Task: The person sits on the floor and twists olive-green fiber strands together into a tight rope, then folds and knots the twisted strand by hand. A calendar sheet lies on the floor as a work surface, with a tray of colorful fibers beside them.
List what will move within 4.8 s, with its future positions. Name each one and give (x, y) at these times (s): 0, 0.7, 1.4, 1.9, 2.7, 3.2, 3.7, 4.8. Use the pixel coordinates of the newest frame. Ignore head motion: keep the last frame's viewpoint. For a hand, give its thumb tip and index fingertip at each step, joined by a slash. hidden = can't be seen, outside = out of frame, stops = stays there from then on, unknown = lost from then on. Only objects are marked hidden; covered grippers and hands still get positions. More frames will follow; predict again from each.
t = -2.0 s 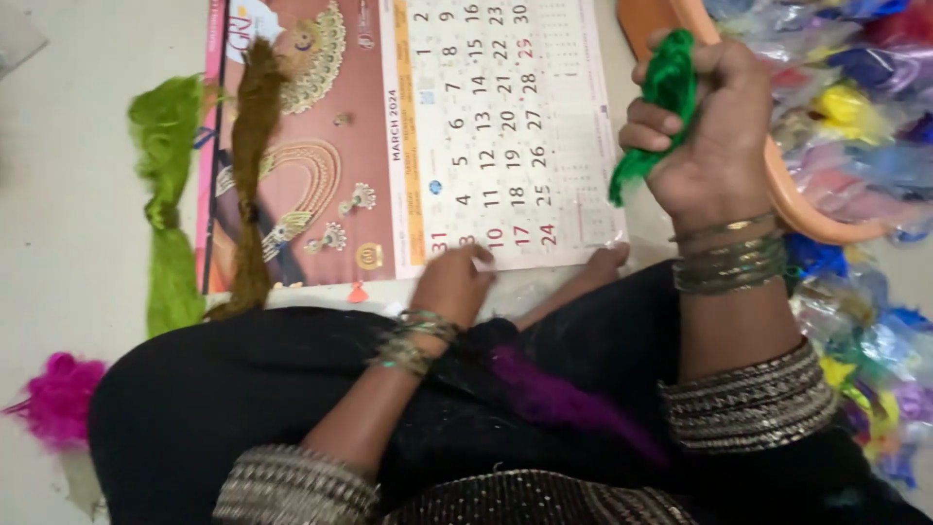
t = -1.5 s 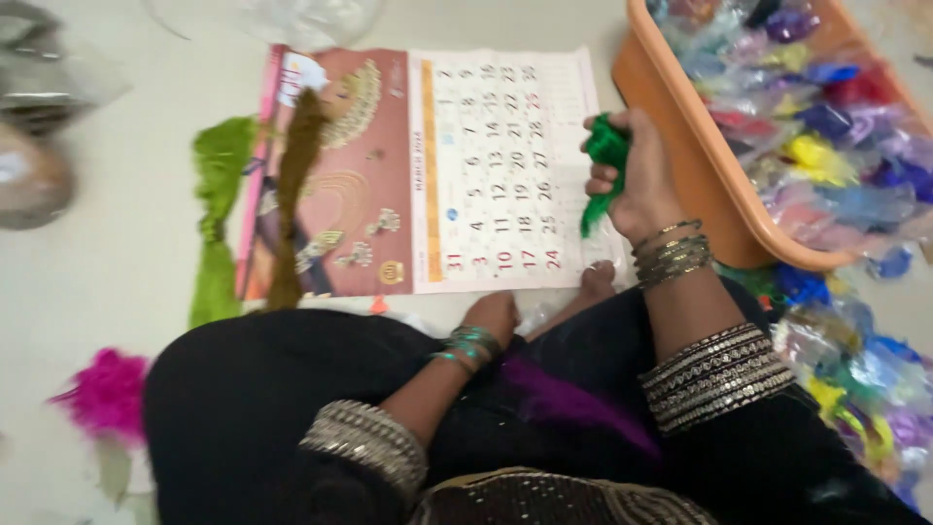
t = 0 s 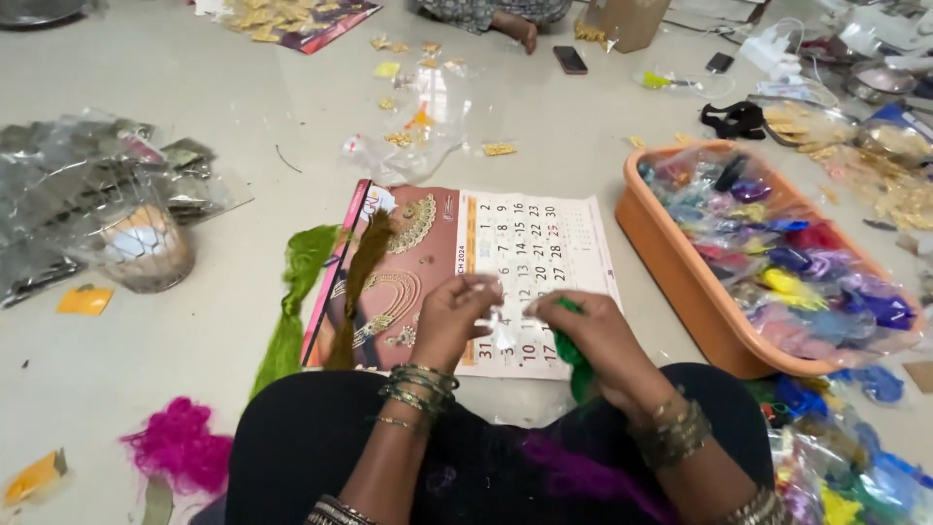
dark green fiber bundle: (571, 344) (535, 282) (552, 283) (547, 296) (551, 290) (532, 294) (542, 280) (511, 315)
small clear plastic pouch: (506, 327) (491, 273) (503, 297) (502, 283) (497, 280) (503, 306) (497, 285) (482, 299)
left hand: (495, 294)/(500, 294) (478, 285)/(475, 286) (486, 303)/(491, 302) (479, 290)/(482, 283) (478, 295)/(475, 290) (494, 306)/(496, 304) (477, 292)/(475, 284) (473, 286)/(469, 287)
right hand: (536, 312)/(525, 316) (503, 270)/(498, 246) (524, 278)/(521, 275) (542, 255)/(528, 255) (541, 262)/(524, 264) (512, 296)/(505, 280) (518, 282)/(516, 261) (496, 312)/(491, 301)

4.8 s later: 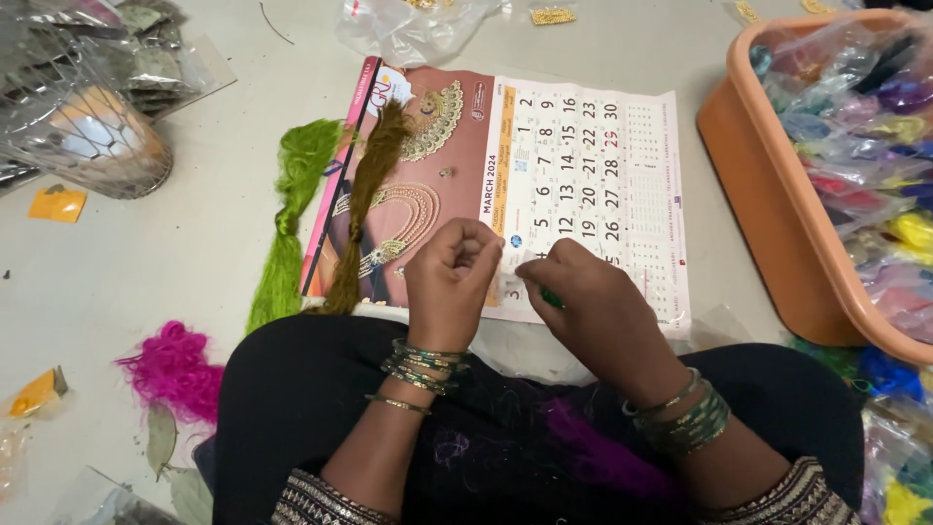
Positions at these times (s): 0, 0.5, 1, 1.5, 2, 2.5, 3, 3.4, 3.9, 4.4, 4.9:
dark green fiber bundle: (551, 295) (558, 290) (570, 274) (565, 278) (552, 280) (558, 277) (548, 326) (541, 272) (533, 286) (533, 275) (513, 270)
small clear plastic pouch: (512, 265) (511, 250) (522, 245) (519, 256) (511, 250) (515, 250) (516, 246) (515, 252) (520, 260) (519, 260) (513, 264)
left hand: (501, 245)/(495, 244) (496, 260)/(497, 243) (500, 261)/(484, 228) (483, 254)/(497, 253) (491, 253)/(492, 224) (493, 261)/(509, 245) (503, 276)/(511, 242) (520, 283)/(522, 242) (516, 291)/(522, 239) (516, 283)/(521, 244) (507, 284)/(516, 250)
right hand: (530, 289)/(524, 273) (532, 280)/(525, 262) (521, 274)/(526, 270) (537, 266)/(529, 277) (520, 274)/(517, 280) (531, 265)/(525, 265) (534, 271)/(507, 278) (515, 275)/(523, 257) (530, 279)/(523, 254) (523, 268)/(529, 258) (528, 312)/(504, 286)

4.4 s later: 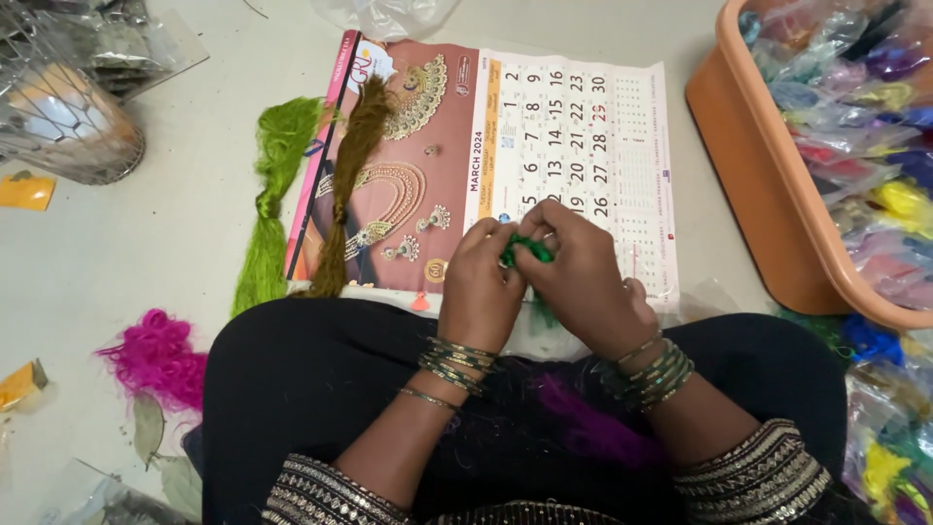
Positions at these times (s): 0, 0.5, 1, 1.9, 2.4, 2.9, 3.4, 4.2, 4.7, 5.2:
dark green fiber bundle: (528, 255) (507, 251) (507, 256) (506, 264) (488, 271) (508, 233) (489, 232) (524, 264) (781, 224) outside
small clear plastic pouch: (513, 241) (507, 245) (507, 252) (506, 264) (488, 271) (512, 234) (509, 231) (527, 260) (788, 222) outside
left hand: (510, 264)/(515, 224) (502, 266)/(511, 231) (504, 267)/(520, 237) (498, 266)/(510, 234) (495, 283)/(507, 250) (520, 254)/(510, 214) (513, 254)/(516, 209) (508, 239)/(505, 214) (499, 247)/(501, 228) (473, 243)/(475, 238)
right hand: (518, 249)/(524, 238) (523, 293)/(498, 267) (515, 295)/(515, 278) (513, 280)/(501, 260) (512, 290)/(499, 267) (529, 222)/(520, 252) (521, 257)/(506, 232) (561, 266)/(550, 255) (834, 238)/(819, 217) outside

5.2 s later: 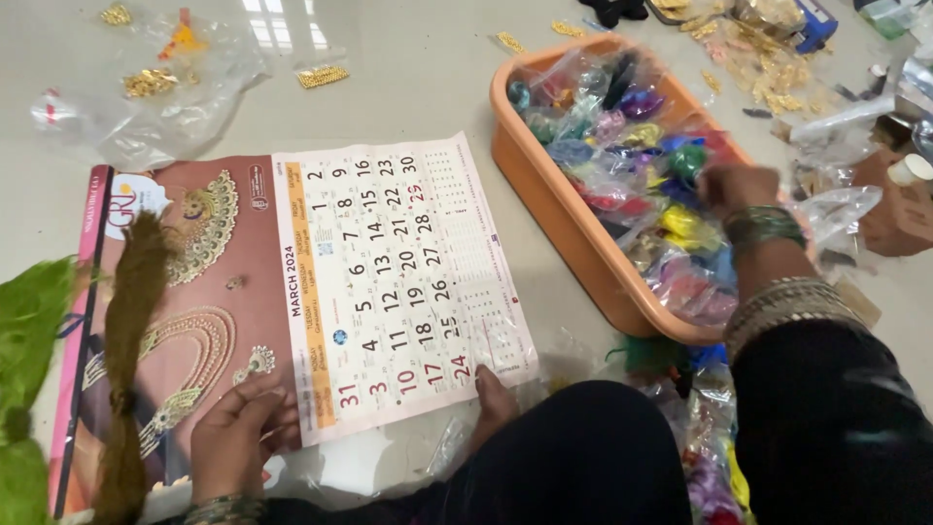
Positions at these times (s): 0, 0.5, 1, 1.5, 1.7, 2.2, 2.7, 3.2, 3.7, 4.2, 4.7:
dark green fiber bundle: (687, 160) (675, 174) (675, 174) (679, 171) (663, 185) hidden hidden hidden hidden (667, 190) (667, 190)
small clear plastic pouch: (690, 162) (678, 174) (678, 174) (679, 171) (663, 185) hidden hidden hidden hidden (667, 190) (667, 190)
olive-brown fiber skein: (124, 365) (124, 365) (124, 365) (124, 365) (124, 365) (124, 365) (124, 365) (98, 387) (254, 378) (271, 405) (303, 406)
left hand: (276, 398)/(280, 387) (271, 411)/(278, 397) (232, 425)/(240, 404) (247, 409)/(255, 393) (241, 411)/(253, 396) outside outside outside outside (121, 450)/(123, 405) (274, 433)/(293, 427)
right hand: (708, 171)/(710, 180) (712, 183)/(716, 183) (721, 184)/(719, 178) (672, 197)/(671, 186) (673, 191)/(660, 179) (564, 231)/(549, 210) (258, 495)/(226, 492) (137, 426)/(64, 424) (272, 393)/(281, 374) (269, 394)/(260, 409) (316, 420)/(303, 413)

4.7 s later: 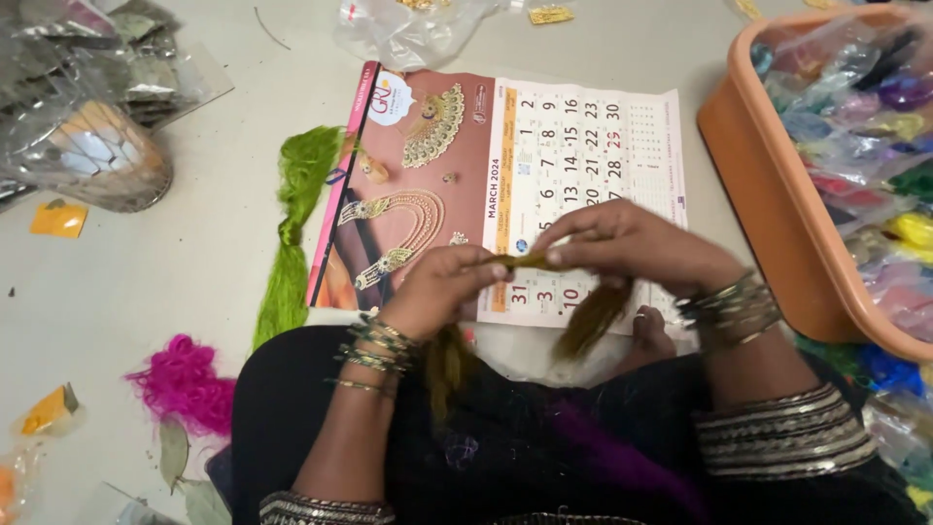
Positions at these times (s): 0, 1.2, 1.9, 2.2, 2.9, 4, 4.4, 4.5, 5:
olive-brown fiber skein: (522, 262) (556, 341) (608, 364) outside outside (39, 502) (45, 513) (37, 508) (86, 471)
left hand: (501, 273)/(508, 279) (524, 342)/(510, 324) (614, 446)/(585, 411) (706, 524)/(660, 475) outside/(187, 493) outside/(48, 488) outside/(61, 487) outside/(57, 487) (67, 489)/(87, 465)
right hand: (556, 258)/(537, 257) (740, 291)/(715, 265) (882, 384)/(849, 386) outside outside/(768, 505) (648, 345)/(636, 337) (485, 402)/(491, 388) (520, 375)/(519, 370) (515, 403)/(516, 389)

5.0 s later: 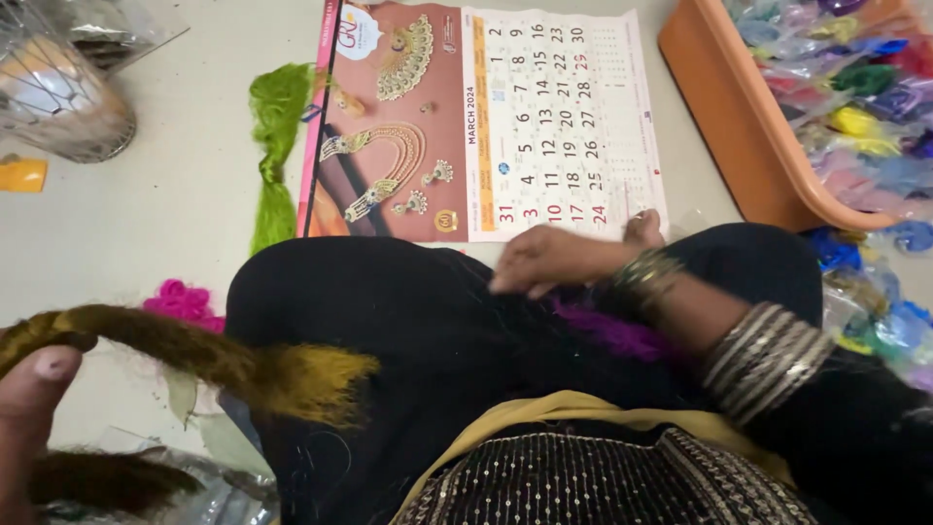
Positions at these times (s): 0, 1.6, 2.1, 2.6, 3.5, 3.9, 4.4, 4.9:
olive-brown fiber skein: (95, 324) hidden hidden (446, 218) (485, 191) (533, 162) (610, 143) (574, 168)
right hand: (505, 282)/(504, 274) (797, 188)/(784, 187) unknown

